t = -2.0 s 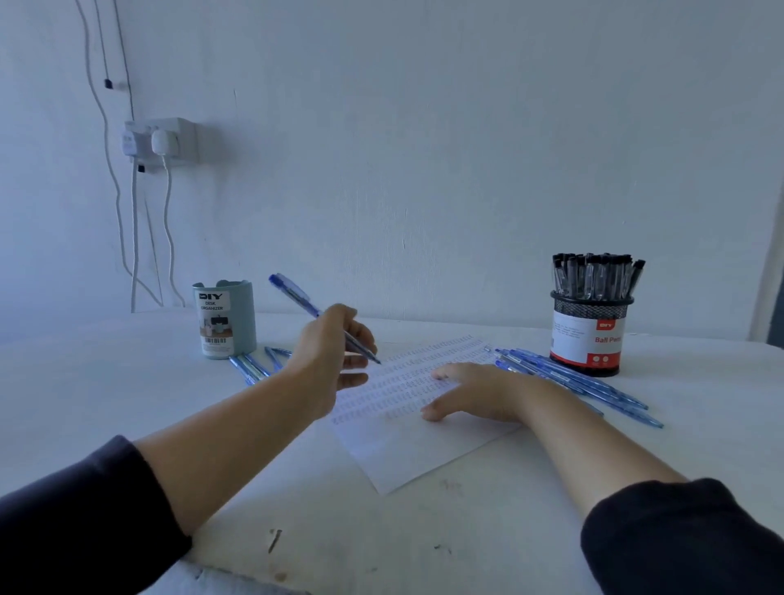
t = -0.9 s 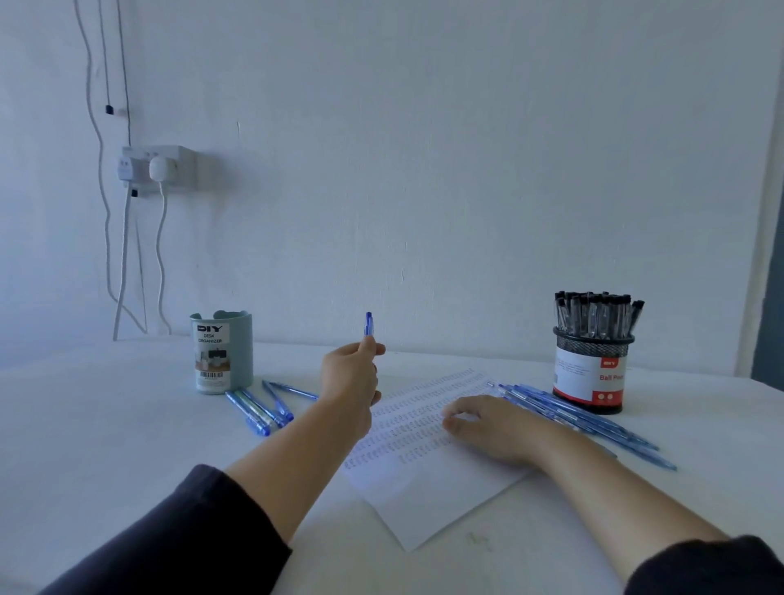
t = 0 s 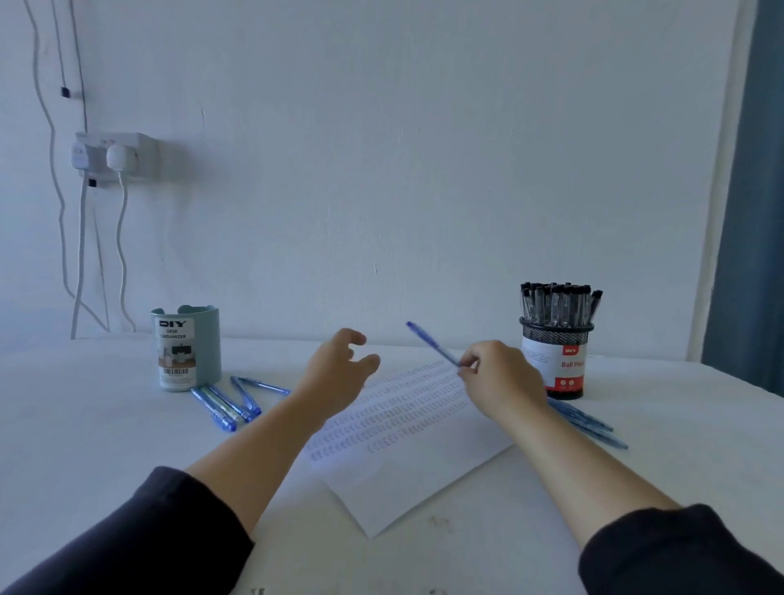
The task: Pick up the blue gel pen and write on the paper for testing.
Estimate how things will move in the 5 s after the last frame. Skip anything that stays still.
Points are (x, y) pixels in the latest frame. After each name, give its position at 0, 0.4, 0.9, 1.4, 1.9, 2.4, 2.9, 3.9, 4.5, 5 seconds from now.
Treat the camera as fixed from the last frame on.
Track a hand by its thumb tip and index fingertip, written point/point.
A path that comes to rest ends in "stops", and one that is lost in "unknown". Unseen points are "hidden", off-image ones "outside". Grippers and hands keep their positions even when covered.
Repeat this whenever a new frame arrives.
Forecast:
blue gel pen: (441, 350) (507, 386) (480, 377) hidden hidden hidden hidden hidden hidden hidden
blue gel pen: (265, 385) (265, 385) (296, 393) (315, 348) (305, 357) (344, 368) (313, 369) (321, 398) stops
left hand: (375, 354)/(367, 342) (271, 385)/(291, 366) (283, 385)/(307, 390) (364, 361)/(331, 354) (364, 369)/(322, 377) (336, 361)/(350, 344) (358, 372)/(357, 378) (358, 429)/(356, 421) stops
right hand: (462, 361)/(458, 365) (537, 388)/(539, 380) (483, 370)/(483, 367) (430, 402)/(429, 397) (431, 407)/(428, 407) (391, 440)/(396, 401) (377, 461)/(385, 400) (379, 451)/(390, 399) stops

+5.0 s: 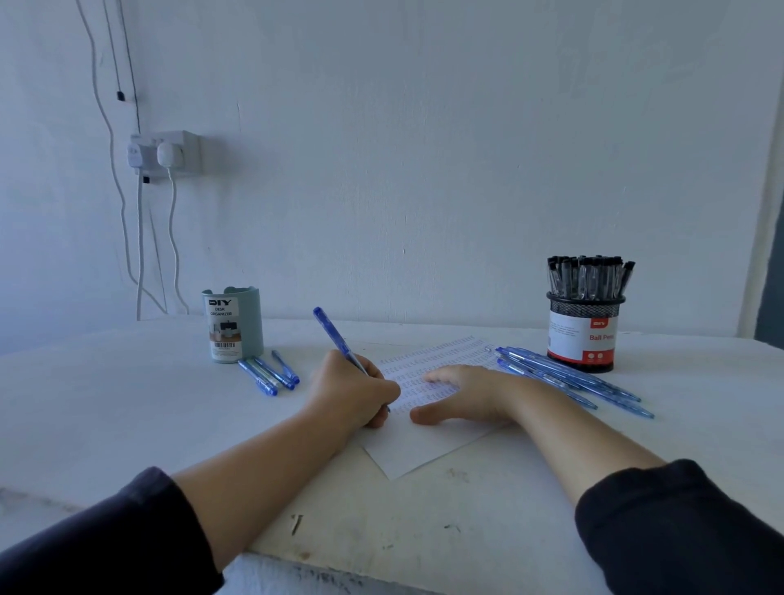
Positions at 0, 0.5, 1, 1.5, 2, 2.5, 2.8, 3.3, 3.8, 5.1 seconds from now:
blue gel pen: (349, 353) (350, 353) (352, 354) (352, 353) (327, 327) (369, 337) (367, 340) (369, 339) (399, 337) hidden
left hand: (385, 395)/(384, 392) (385, 395)/(386, 392) (387, 396)/(386, 394) (386, 396)/(387, 394) (354, 329)/(368, 339) (359, 317)/(374, 318) (358, 311)/(376, 323) (356, 308)/(375, 319) (397, 325)/(381, 318) (269, 324)/(287, 312)
right hand: (405, 414)/(417, 370) (406, 414)/(417, 370) (404, 416)/(416, 371) (405, 414)/(417, 370) (418, 392)/(434, 389) (442, 364)/(470, 368) (442, 366)/(470, 373) (441, 359)/(465, 375) (432, 352)/(431, 356) (404, 384)/(410, 368)

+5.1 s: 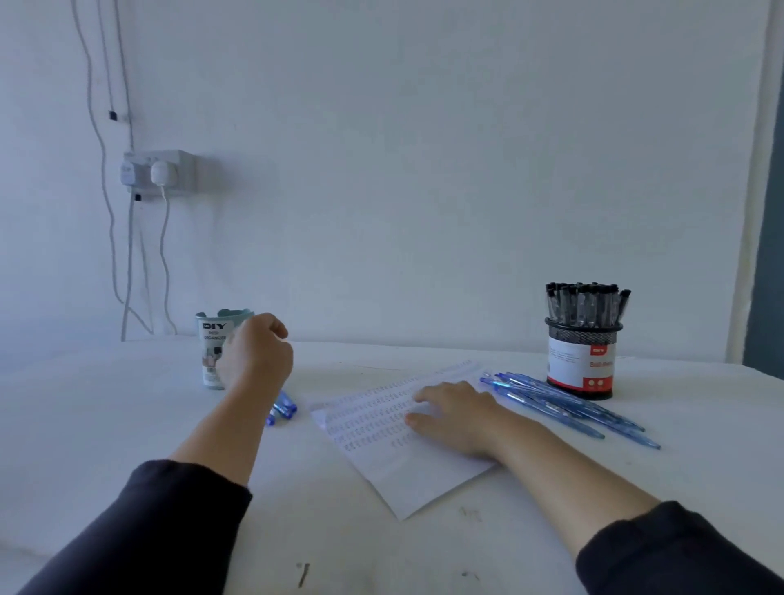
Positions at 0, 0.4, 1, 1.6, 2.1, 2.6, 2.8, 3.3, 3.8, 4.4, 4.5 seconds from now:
blue gel pen: (282, 410) (282, 410) (288, 405) (313, 322) (323, 361) (330, 359) (334, 362) (325, 369) (346, 396) (354, 399) (355, 399)
left hand: (265, 349)/(284, 336) (260, 381)/(263, 380) (274, 388)/(304, 396) (320, 324)/(327, 316) (385, 370)/(334, 374) (377, 372)/(343, 366) (341, 348)/(351, 334) (368, 378)/(369, 384) (379, 423)/(377, 415) (379, 428)/(381, 423) (379, 428)/(381, 423)
right hand: (405, 413)/(410, 395) (408, 412)/(415, 408) (411, 411)/(415, 407) (414, 411)/(419, 421) (414, 409)/(415, 422) (415, 411)/(418, 421) (419, 424)/(415, 403) (422, 435)/(413, 403) (424, 436)/(426, 418) (421, 436)/(415, 411) (421, 436)/(418, 414)

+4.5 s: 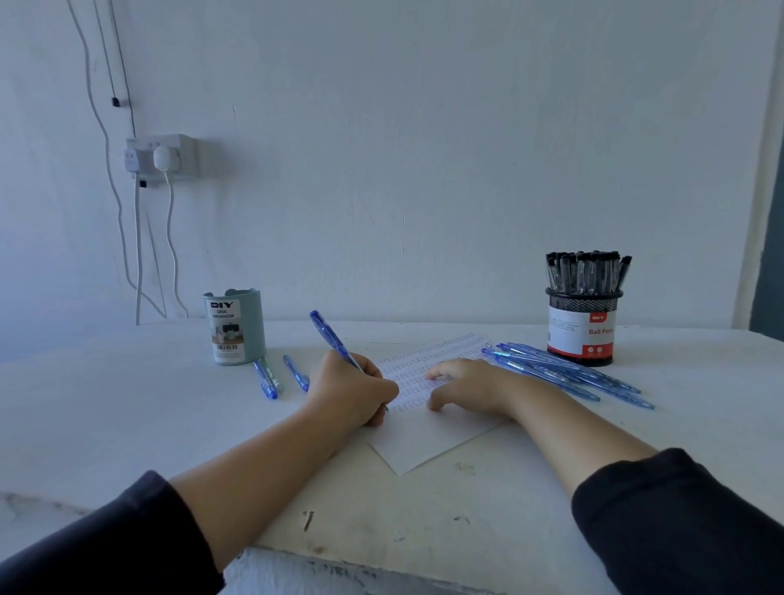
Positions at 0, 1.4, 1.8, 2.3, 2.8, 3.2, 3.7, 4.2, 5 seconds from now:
blue gel pen: (347, 355) (349, 355) (350, 355) (351, 356) (323, 325) (360, 326) (362, 334) (359, 335) (451, 336)
left hand: (382, 396)/(384, 390) (383, 397)/(385, 393) (385, 398)/(387, 393) (386, 398)/(388, 395) (350, 333)/(362, 338) (356, 307)/(371, 314) (358, 308)/(377, 324) (356, 311)/(366, 327) (386, 317)/(370, 312)
right hand: (423, 403)/(421, 383) (425, 402)/(426, 385) (426, 403)/(427, 387) (426, 403)/(426, 387) (428, 403)/(430, 383) (427, 387)/(425, 382) (425, 384)/(427, 383) (423, 384)/(426, 381) (489, 333)/(478, 335)

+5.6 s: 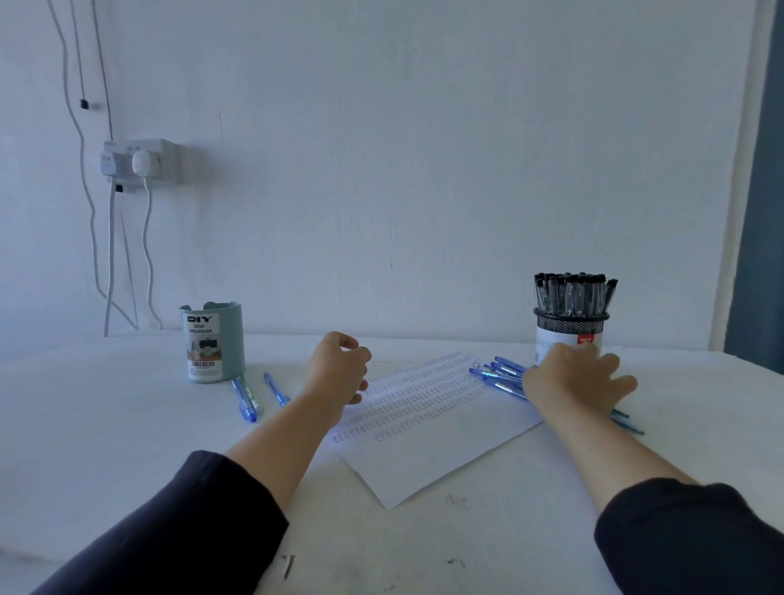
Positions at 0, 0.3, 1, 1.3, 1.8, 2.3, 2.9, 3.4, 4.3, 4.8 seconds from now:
blue gel pen: (277, 390) (277, 390) (290, 396) (289, 348) (316, 339) (315, 349) (332, 331) (324, 375) (340, 390) (339, 386)
left hand: (361, 354)/(360, 347) (273, 363)/(301, 357) (273, 387)/(305, 386) (287, 344)/(297, 344) (374, 351)/(321, 338) (376, 365)/(340, 361) (356, 299)/(353, 340) (363, 386)/(362, 388) (361, 420)/(361, 415) (362, 422)/(366, 410)
right hand: (549, 368)/(556, 362) (430, 373)/(431, 356) (404, 408)/(406, 396) (406, 405)/(412, 417) (405, 407)/(406, 392) stops

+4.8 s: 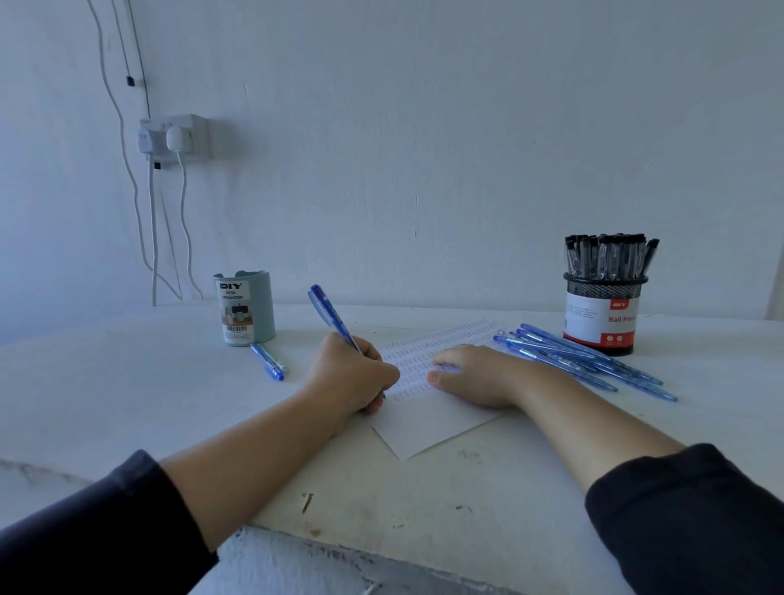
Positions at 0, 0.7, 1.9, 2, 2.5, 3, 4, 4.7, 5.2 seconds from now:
blue gel pen: (344, 334) (346, 335) (352, 335) (351, 334) (333, 330) (344, 289) (360, 325) (422, 326) (542, 340)
left hand: (382, 382)/(385, 371) (383, 382)/(386, 376) (388, 382)/(390, 377) (386, 382)/(389, 376) (380, 353)/(380, 359) (349, 277)/(359, 288) (361, 311)/(361, 317) (407, 316)/(381, 300) (372, 314)/(358, 301)
right hand: (424, 374)/(429, 354) (425, 374)/(428, 354) (424, 374)/(427, 354) (424, 374)/(427, 353) (427, 373)/(429, 360) (436, 358)/(447, 374) (434, 346)/(433, 349) (459, 330)/(451, 335) (577, 342)/(564, 332)

